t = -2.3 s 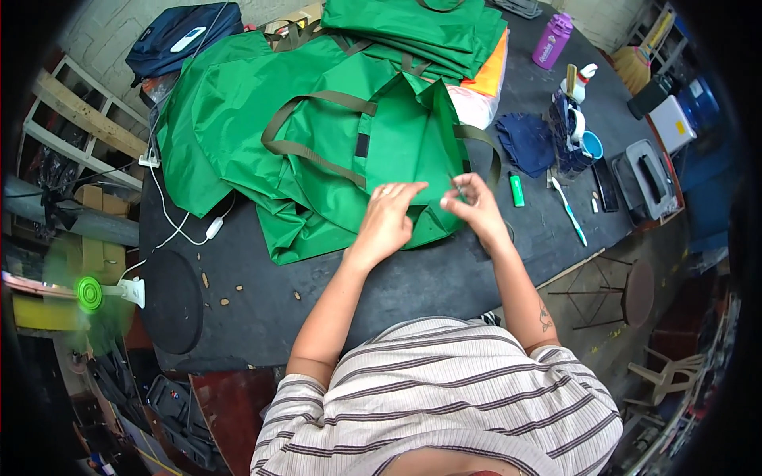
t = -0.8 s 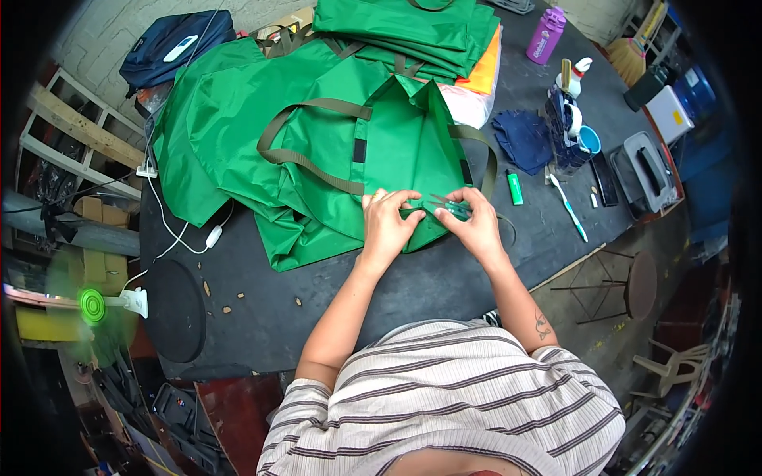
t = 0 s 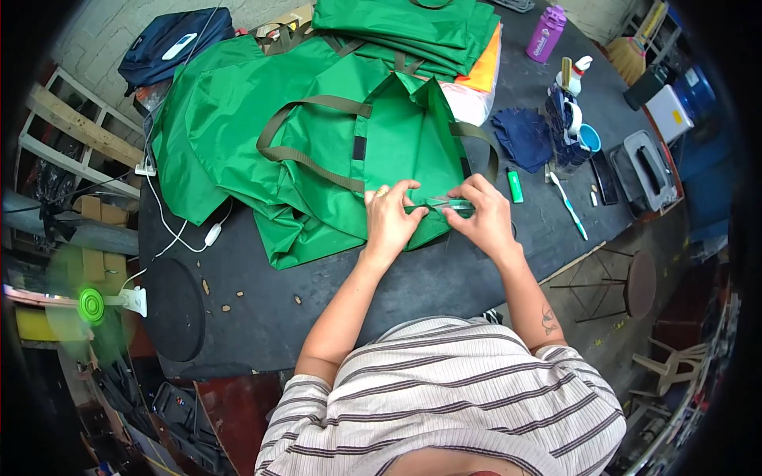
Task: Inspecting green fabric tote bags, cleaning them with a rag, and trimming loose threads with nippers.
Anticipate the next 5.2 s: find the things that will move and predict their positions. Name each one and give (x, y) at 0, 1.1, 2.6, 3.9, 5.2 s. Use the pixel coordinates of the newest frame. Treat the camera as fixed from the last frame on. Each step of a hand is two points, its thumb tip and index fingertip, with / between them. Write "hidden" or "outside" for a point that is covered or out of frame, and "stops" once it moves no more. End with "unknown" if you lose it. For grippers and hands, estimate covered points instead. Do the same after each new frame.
teal thread nippers: (450, 203) (473, 210) (551, 198) stops
green lighter: (514, 186) (514, 186) (501, 167) (449, 210) (471, 242)
left hand: (423, 210)/(417, 188) (434, 215)/(437, 216) (421, 149)/(437, 172) (454, 163)/(450, 201) (497, 197)/(463, 227)
right hand: (450, 212)/(457, 199) (458, 217)/(469, 201) (495, 171)/(498, 157) (439, 211)/(446, 196) (459, 244)/(470, 230)

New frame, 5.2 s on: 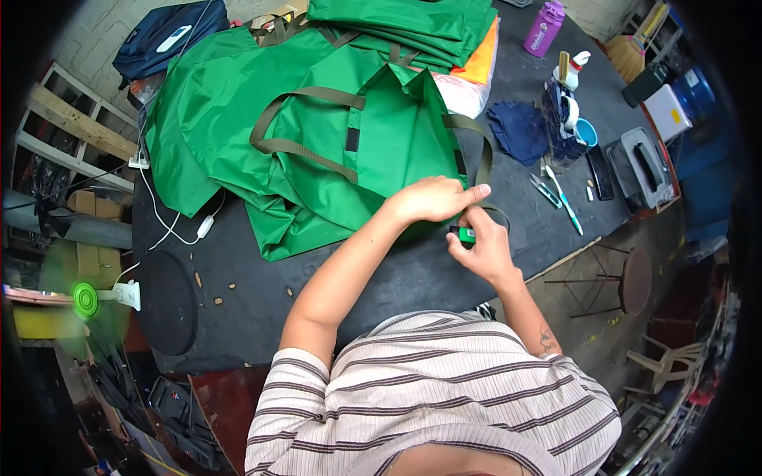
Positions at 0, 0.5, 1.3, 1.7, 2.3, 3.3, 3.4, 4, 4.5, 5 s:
green tote bag with olive handles: (374, 152) (373, 151) (372, 152) (369, 153) (377, 173) (385, 191) stops
teal thread nippers: (545, 190) (545, 190) (545, 190) (545, 190) (545, 190) (545, 190) (545, 190) (545, 190) (539, 191) (459, 135)
green lighter: (464, 234) (462, 232) (403, 213) (392, 214) (448, 88) (455, 145) (448, 150) (518, 167) (515, 178) (515, 178)
left hand: (490, 189)/(456, 220) (485, 195)/(455, 225) (386, 142)/(418, 179) (382, 142)/(417, 182) (401, 209)/(392, 211) (401, 105)/(427, 130) (399, 108)/(425, 135) (427, 156)/(424, 133) (410, 130)/(410, 126) (409, 126)/(410, 124)
right hand: (452, 236)/(463, 222) (451, 233)/(457, 216) (400, 213)/(411, 193) (397, 214)/(403, 192) (436, 99)/(447, 73) (430, 150)/(446, 148) (426, 154)/(444, 149) (508, 173)/(516, 164) (542, 205)/(547, 198) (464, 152)/(469, 130)

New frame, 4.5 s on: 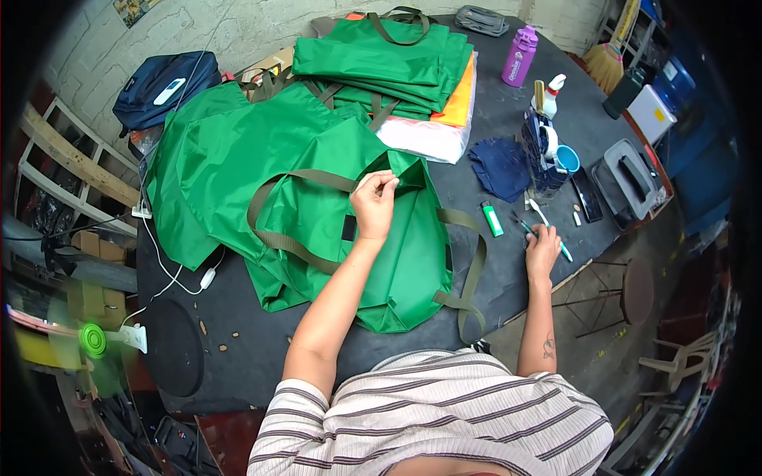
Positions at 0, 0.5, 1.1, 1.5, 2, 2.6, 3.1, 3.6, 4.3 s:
teal thread nippers: (525, 225) (437, 186) (414, 184) (410, 185) (411, 185) (426, 168) (413, 156) (406, 156) (459, 171)
left hand: (394, 181)/(394, 177) (394, 177)/(394, 175) (392, 177)/(393, 178) (385, 179)/(388, 179) (388, 180)/(388, 179) (376, 170)/(379, 175) (389, 146)/(388, 148) (384, 146)/(387, 151) (425, 163)/(418, 152)
right hand: (530, 237)/(535, 229) (446, 199)/(449, 178) (424, 190)/(424, 178) (419, 191)/(423, 182) (420, 190)/(424, 182) (431, 174)/(437, 164) (421, 164)/(425, 154) (413, 162)/(417, 154) (455, 177)/(465, 168)

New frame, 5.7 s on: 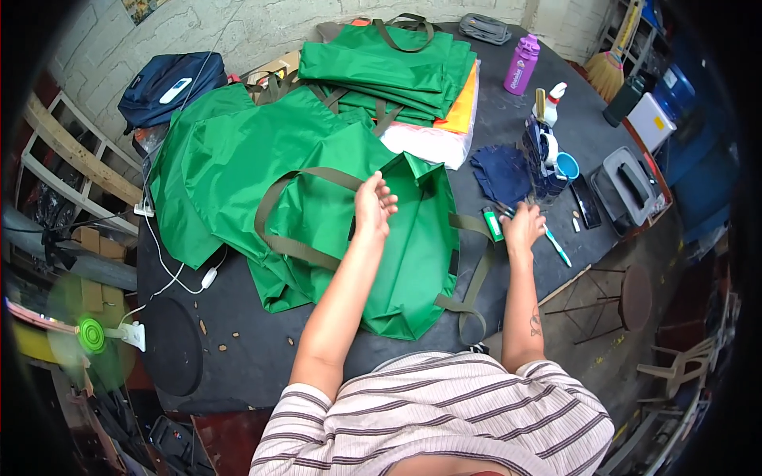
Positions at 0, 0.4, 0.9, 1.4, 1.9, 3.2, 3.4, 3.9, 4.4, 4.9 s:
green lighter: (493, 224) (494, 204) (423, 226) (424, 222) (427, 221) (420, 203) (420, 203) (416, 204) (438, 221) (425, 235)
left hand: (376, 171)/(381, 182) (413, 166)/(412, 182) (409, 178)/(418, 185) (411, 180)/(423, 182) (413, 177)/(429, 178) (395, 162)/(413, 161) (395, 163)/(413, 161) (388, 161)/(407, 158) (371, 168)/(391, 158) (407, 194)/(419, 198)
right hand: (506, 216)/(519, 205) (491, 201)/(498, 196) (414, 226)/(414, 214) (413, 212)/(421, 206) (417, 210)/(428, 205) (407, 192)/(413, 181) (406, 192)/(413, 181) (401, 193)/(409, 180) (450, 188)/(432, 197) (426, 190)/(433, 204)

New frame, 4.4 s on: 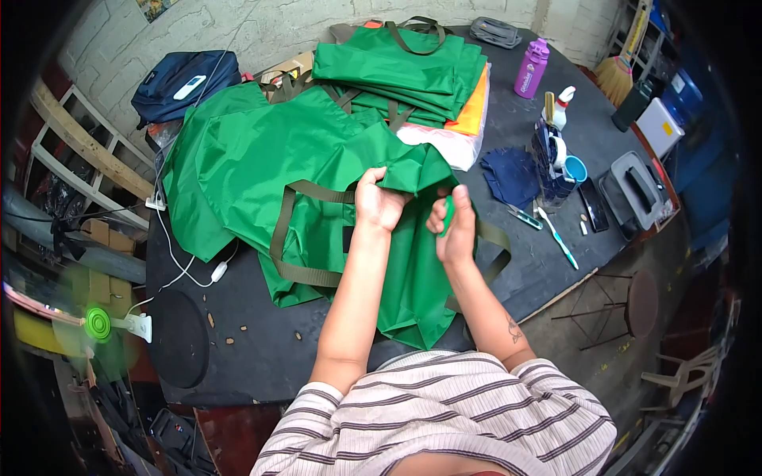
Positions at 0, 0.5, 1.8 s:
green lighter: (448, 214) (438, 228) hidden
left hand: (382, 167)/(402, 157) (418, 192)/(429, 197) (385, 235)/(388, 223)
right hand: (459, 187)/(442, 195) (436, 189)/(443, 203) (494, 224)/(502, 215)

